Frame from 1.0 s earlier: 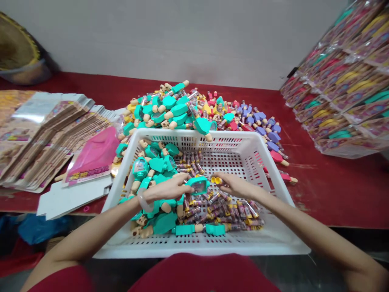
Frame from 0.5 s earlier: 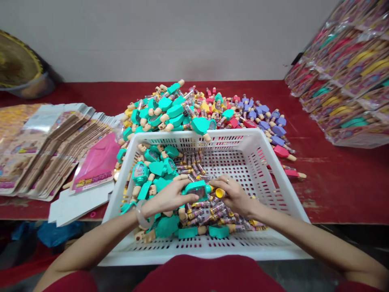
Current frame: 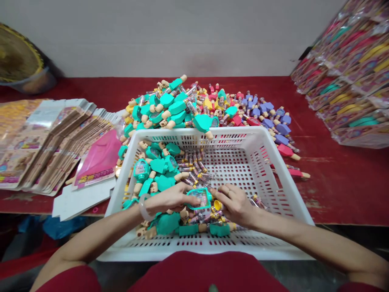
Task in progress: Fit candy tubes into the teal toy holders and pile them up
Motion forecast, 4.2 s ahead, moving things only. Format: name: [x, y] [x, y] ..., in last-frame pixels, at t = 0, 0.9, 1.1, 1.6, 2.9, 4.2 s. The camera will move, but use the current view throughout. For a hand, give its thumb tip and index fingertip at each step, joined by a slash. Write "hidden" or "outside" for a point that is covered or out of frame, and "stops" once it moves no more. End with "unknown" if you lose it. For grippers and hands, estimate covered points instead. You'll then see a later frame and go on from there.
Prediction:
teal popsicle-shaped toy holder: [198, 199] [206, 197] [204, 203] [206, 193] hidden hidden
clear candy tube with yellow cap: [218, 206] [223, 203] [222, 211] [221, 193] [224, 181] [222, 207]
left hand: [203, 201]/[197, 205] [211, 201]/[203, 205] [208, 202]/[197, 211] [207, 201]/[206, 193] [175, 171]/[179, 165] [204, 204]/[210, 202]
right hand: [223, 201]/[209, 192] [228, 194]/[218, 189] [225, 201]/[215, 194] [222, 198]/[219, 197] [222, 184]/[217, 176] [218, 224]/[228, 218]

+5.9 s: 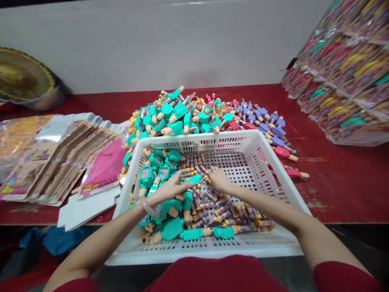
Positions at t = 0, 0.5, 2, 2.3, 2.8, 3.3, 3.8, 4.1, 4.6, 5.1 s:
teal popsicle-shaped toy holder: [192, 181] [192, 188] [195, 198] [197, 200] [194, 197] [202, 202] [195, 125] hidden hidden hidden
teal popsicle-shaped toy holder: hidden hidden hidden hidden hidden hidden hidden hidden [198, 172] [208, 175]
clear candy tube with yellow cap: hidden [207, 186] [212, 195] [212, 198] [212, 194] [210, 156] [209, 121] hidden hidden hidden
clear candy tube with yellow cap: hidden [211, 188] [219, 205] [219, 203] [221, 190] [218, 197] [233, 157] [226, 165] [219, 174] [221, 177]
clear candy tube with yellow cap: hidden [217, 192] [228, 213] [228, 208] [229, 197] [225, 195] [239, 158] [234, 165] [226, 177] [226, 184]
left hand: [194, 184]/[192, 174] [198, 192]/[195, 191] [198, 193]/[191, 201] [202, 199]/[198, 203] [198, 196]/[194, 203] [193, 201]/[202, 197] [192, 132]/[192, 117] [190, 168]/[186, 168] [202, 166]/[197, 167] [206, 173]/[201, 176]
right hand: [208, 183]/[209, 176] [216, 192]/[207, 185] [220, 199]/[212, 196] [222, 203]/[212, 197] [227, 196]/[217, 190] [224, 216]/[226, 210] [230, 155]/[228, 155] [223, 166]/[222, 168] [216, 180]/[216, 174] [225, 183]/[218, 174]

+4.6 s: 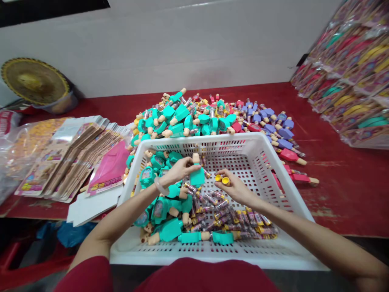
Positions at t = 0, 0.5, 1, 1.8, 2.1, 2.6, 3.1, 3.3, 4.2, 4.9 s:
teal popsicle-shaped toy holder: [197, 175] [206, 179] [208, 183] [202, 129] hidden hidden hidden hidden hidden hidden
teal popsicle-shaped toy holder: hidden hidden hidden hidden hidden [210, 172] [211, 186] [211, 191] [209, 215] [211, 208]
teal popsicle-shaped toy holder: hidden hidden hidden hidden hidden [195, 179] hidden hidden [173, 221] [178, 219]
clear candy tube with yellow cap: [218, 178] [221, 181] [224, 187] [216, 125] hidden hidden hidden hidden hidden hidden
clear candy tube with yellow cap: [226, 182] [225, 189] [235, 179] [254, 159] [233, 174] [223, 187] [227, 189] [225, 192] hidden hidden
left hand: [201, 169]/[197, 170] [204, 178]/[200, 179] [203, 192]/[202, 177] [195, 140]/[197, 123] [181, 193]/[185, 184] [201, 165]/[195, 157] [202, 198]/[204, 181] [199, 196]/[205, 184] [210, 216]/[205, 221] [214, 211]/[207, 208]
right hand: [216, 184]/[216, 178] [225, 187]/[217, 179] [219, 196]/[221, 201] [239, 157]/[238, 148] [223, 176]/[222, 172] [218, 191]/[218, 188] [225, 193]/[222, 190] [225, 195]/[223, 192] [225, 213]/[222, 211] [227, 209]/[224, 207]

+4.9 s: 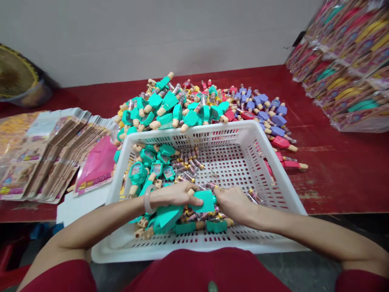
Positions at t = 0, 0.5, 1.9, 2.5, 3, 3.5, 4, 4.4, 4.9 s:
teal popsicle-shaped toy holder: [168, 216] hidden [166, 175] [166, 181] [183, 181] [183, 202] [185, 214] [190, 203] [190, 161]
clear candy tube with yellow cap: hidden hidden hidden hidden [201, 181] [202, 201] [204, 213] [209, 204] [203, 167]
left hand: [205, 205]/[199, 201] [196, 200]/[198, 190] [161, 160]/[155, 168] [167, 162]/[161, 168] [185, 192]/[188, 186] [184, 206]/[176, 211] [188, 218]/[178, 221] [189, 213]/[184, 206] [179, 177]/[180, 162]
right hand: [219, 199]/[217, 197] [209, 216]/[219, 214] [190, 115]/[195, 97] [209, 186]/[207, 182] [200, 187]/[196, 179] [200, 207]/[198, 199] [203, 220]/[200, 212] [202, 210]/[202, 206] [198, 160]/[201, 171]

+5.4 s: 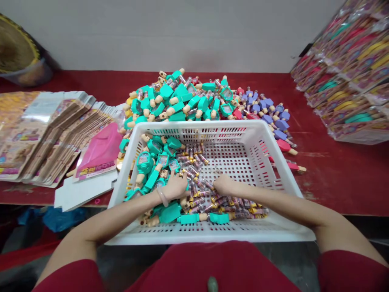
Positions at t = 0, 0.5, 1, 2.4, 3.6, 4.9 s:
teal popsicle-shaped toy holder: hidden [196, 182] [200, 199] hidden hidden hidden
teal popsicle-shaped toy holder: hidden hidden hidden hidden [176, 172] [204, 170]
clear candy tube with yellow cap: hidden [221, 180] [216, 201] hidden hidden hidden
left hand: [188, 192]/[186, 175] [199, 186]/[200, 177] [206, 199]/[201, 202] [172, 174]/[171, 167] [171, 161]/[168, 164] [202, 168]/[199, 169]

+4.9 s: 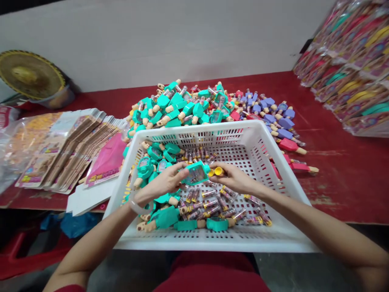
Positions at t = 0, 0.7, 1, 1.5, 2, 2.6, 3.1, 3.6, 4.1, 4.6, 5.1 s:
teal popsicle-shaped toy holder: [195, 174] [197, 205] [198, 207] [198, 205] [200, 219] [199, 221] [201, 225] [198, 217] [193, 193] [189, 190] [189, 200]
clear candy tube with yellow cap: [211, 173] [204, 185] [204, 190] [205, 188] [205, 193] [206, 190] [203, 193] [203, 189] [210, 179] [206, 187] [204, 196]
clear candy tube with yellow cap: [219, 171] [214, 186] [215, 192] [215, 184] [218, 197] [217, 196] [215, 200] [216, 196] [226, 181] [216, 195] [214, 210]
left hand: [191, 171]/[191, 173] [198, 219]/[207, 188] [198, 222]/[205, 194] [201, 222]/[204, 191] [199, 230]/[207, 195] [197, 232]/[205, 190] [200, 240]/[206, 192] [194, 222]/[202, 188] [194, 206]/[192, 186] [194, 198]/[194, 189] [194, 200]/[191, 204]
right hand: [211, 180]/[208, 173] [209, 191]/[201, 181] [210, 193]/[199, 185] [207, 195]/[200, 187] [211, 197]/[201, 188] [211, 194]/[205, 186] [211, 198]/[201, 189] [211, 194]/[201, 186] [214, 186]/[208, 173] [213, 189]/[201, 183] [211, 206]/[200, 192]

